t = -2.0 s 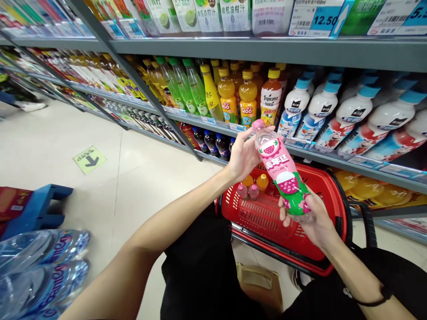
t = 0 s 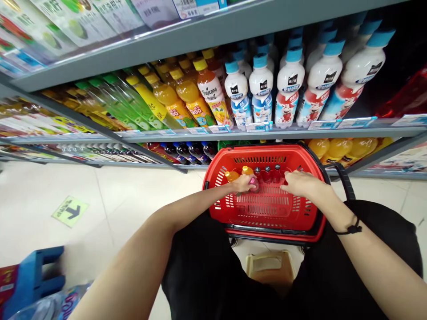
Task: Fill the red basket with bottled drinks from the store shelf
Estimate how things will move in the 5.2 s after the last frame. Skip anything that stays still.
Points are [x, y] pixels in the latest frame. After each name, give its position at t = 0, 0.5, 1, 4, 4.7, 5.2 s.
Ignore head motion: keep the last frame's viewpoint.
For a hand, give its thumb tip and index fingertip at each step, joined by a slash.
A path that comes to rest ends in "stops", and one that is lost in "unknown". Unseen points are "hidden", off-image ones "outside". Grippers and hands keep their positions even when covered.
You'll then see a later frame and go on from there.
pink and green soda bottle: hidden hidden hidden hidden [229, 188] [235, 169]
left hand: [255, 187]/[256, 178] [253, 189]/[254, 182] [247, 172]/[244, 171] [214, 151]/[214, 152] [234, 175]/[237, 154] [228, 164]/[230, 137]

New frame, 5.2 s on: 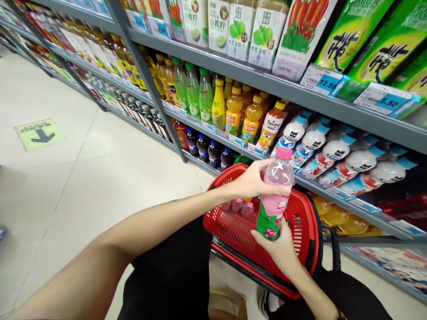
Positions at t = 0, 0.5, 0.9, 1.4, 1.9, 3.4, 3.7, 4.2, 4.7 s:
pink and green soda bottle: [275, 196] [273, 197] [276, 199] [273, 197] [273, 192] [273, 191] [272, 182] [265, 203] [269, 219]
left hand: [293, 196]/[291, 173] [287, 198]/[282, 180] [282, 209]/[289, 185] [283, 199]/[289, 174] [264, 152]/[270, 159] [252, 148]/[263, 161] [255, 143]/[254, 160] [272, 187]/[255, 193] [275, 218]/[265, 211]
right hand: [253, 229]/[265, 219] [255, 226]/[272, 211] [254, 231]/[274, 212] [253, 234]/[271, 210] [286, 222]/[273, 215] [282, 222]/[298, 213] [279, 220]/[299, 198] [265, 240]/[269, 210] [283, 227]/[289, 222]

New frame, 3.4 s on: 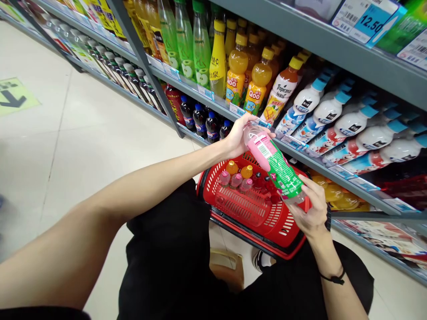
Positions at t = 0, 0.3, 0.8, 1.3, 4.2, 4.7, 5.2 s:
pink and green soda bottle: [276, 166] [275, 156] [264, 178] [265, 193] [254, 187] stops
left hand: [258, 117]/[268, 133] [262, 109]/[258, 132] [276, 161]/[256, 167] [271, 194]/[263, 187] unknown
right hand: [283, 196]/[304, 187] [281, 194]/[304, 173] [262, 212]/[268, 185] [281, 201]/[286, 197] unknown

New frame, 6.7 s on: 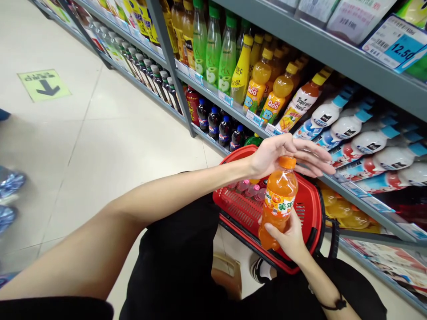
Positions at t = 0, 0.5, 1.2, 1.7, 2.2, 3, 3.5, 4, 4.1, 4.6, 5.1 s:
orange Mirinda soda bottle: [278, 204] [280, 204] [279, 202] [278, 203] [277, 203] [285, 211] [282, 214] [267, 184] [268, 183] [284, 187] [286, 185]
left hand: [298, 151]/[329, 164] [299, 152]/[330, 167] [302, 142]/[327, 166] [303, 145]/[324, 168] [303, 141]/[324, 167] [292, 133]/[316, 151] [286, 140]/[285, 147] [274, 124]/[262, 129] [272, 122]/[262, 127] [279, 120]/[291, 129] [295, 141]/[302, 136]
right hand: [264, 222]/[270, 202] [263, 222]/[275, 198] [263, 222]/[272, 204] [262, 222]/[273, 200] [261, 223]/[272, 202] [295, 219]/[265, 209] [298, 202]/[262, 200] [262, 217]/[265, 201] [261, 214]/[265, 204] [300, 197]/[270, 208] [303, 201]/[277, 206]

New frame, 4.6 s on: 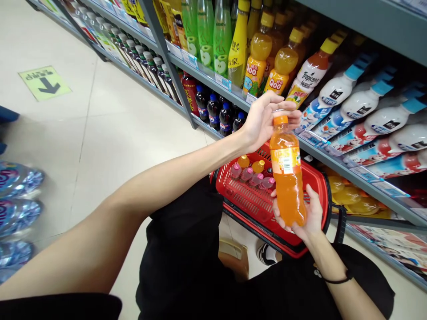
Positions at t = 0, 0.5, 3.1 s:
orange Mirinda soda bottle: [288, 172] [289, 170] [237, 186]
left hand: [281, 98]/[295, 108] [299, 121]/[307, 116] [230, 142]/[223, 144]
right hand: [305, 183]/[273, 195] [308, 187]/[280, 193] [295, 185]/[295, 196]

